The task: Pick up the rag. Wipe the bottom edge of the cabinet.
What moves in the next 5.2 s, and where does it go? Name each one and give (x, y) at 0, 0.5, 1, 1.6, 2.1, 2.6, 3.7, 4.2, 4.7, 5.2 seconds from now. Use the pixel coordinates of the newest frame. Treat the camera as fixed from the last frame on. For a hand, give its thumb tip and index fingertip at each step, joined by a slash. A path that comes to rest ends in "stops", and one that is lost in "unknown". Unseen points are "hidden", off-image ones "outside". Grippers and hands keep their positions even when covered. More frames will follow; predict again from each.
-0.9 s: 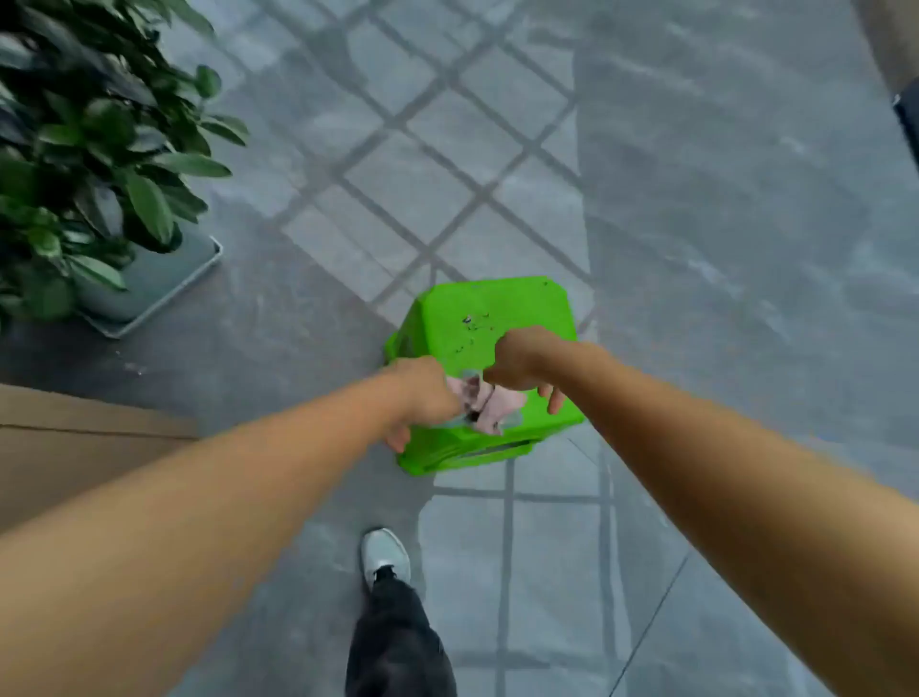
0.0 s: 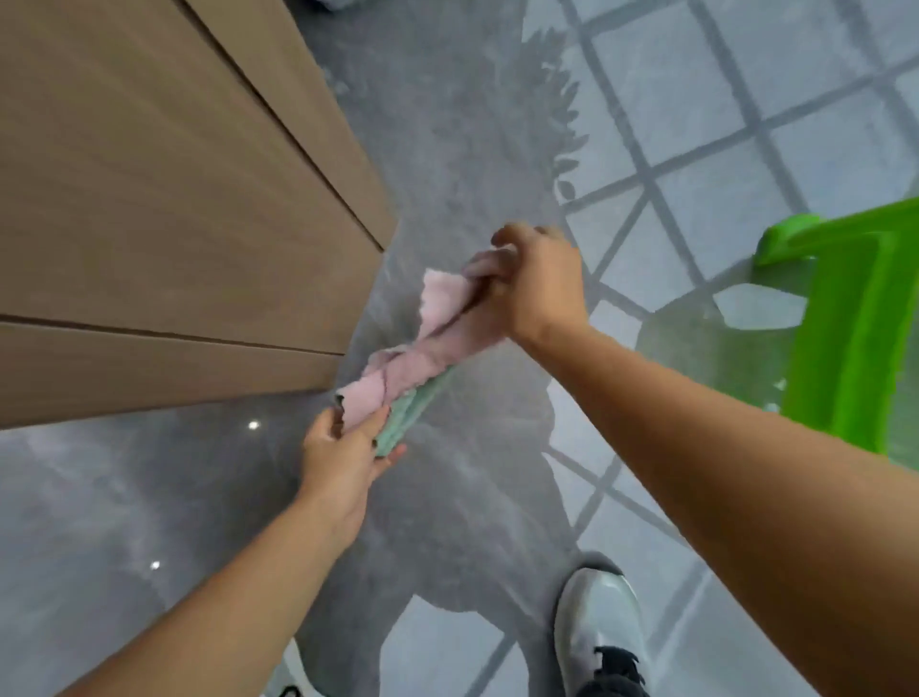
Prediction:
pink and green rag: (427, 352) (398, 295) (374, 380) (364, 392) (412, 301) (312, 442) (80, 353) (166, 395) (270, 422) (118, 436)
left hand: (385, 412)/(379, 406) (397, 434)/(344, 418) (390, 447)/(282, 421) (392, 450)/(286, 417) (376, 453)/(287, 420) (250, 516)/(198, 519) stops
right hand: (498, 281)/(492, 251) (371, 326)/(394, 225) (347, 413)/(368, 325) (344, 455)/(341, 380) (367, 354)/(417, 285) (356, 510)/(302, 477) (102, 402)/(62, 360) (176, 457)/(143, 400) (303, 503)/(274, 437) (149, 470)/(153, 463)

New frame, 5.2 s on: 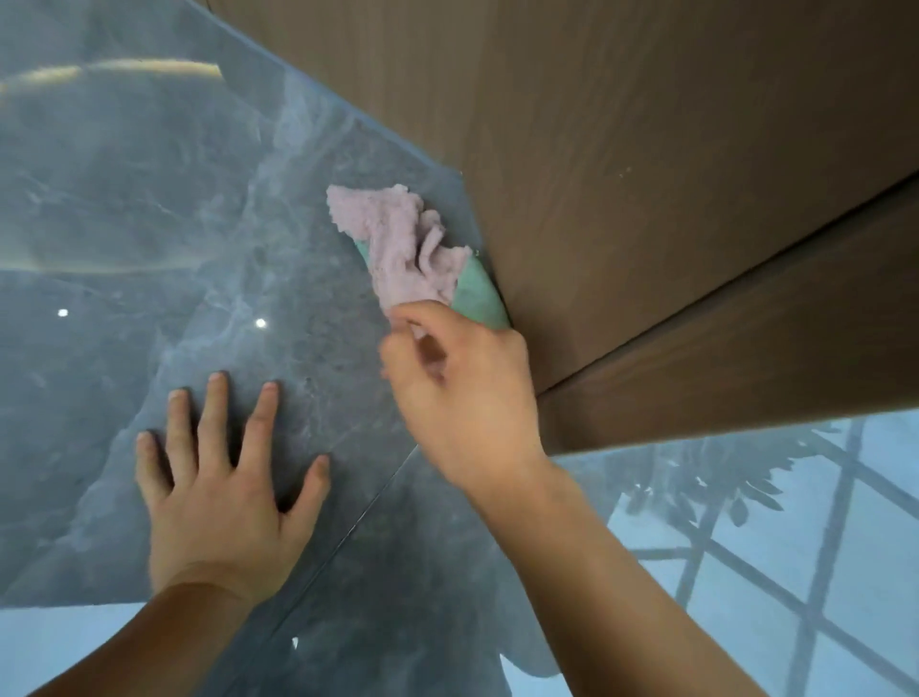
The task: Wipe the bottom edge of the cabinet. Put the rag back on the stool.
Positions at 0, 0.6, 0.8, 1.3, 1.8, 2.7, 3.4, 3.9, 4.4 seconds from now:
pink and green rag: (419, 266) (454, 334) (430, 206) (508, 468) (707, 515) outside outside hidden hidden
left hand: (319, 461)/(265, 392) (323, 457)/(265, 398) (314, 467)/(263, 398) (315, 457)/(264, 389) (320, 460)/(271, 393) outside outside unknown
right hand: (391, 328)/(388, 323) (392, 400)/(432, 320) (371, 239)/(412, 187) (430, 537)/(495, 449) (696, 501)/(712, 452) outside outside unknown

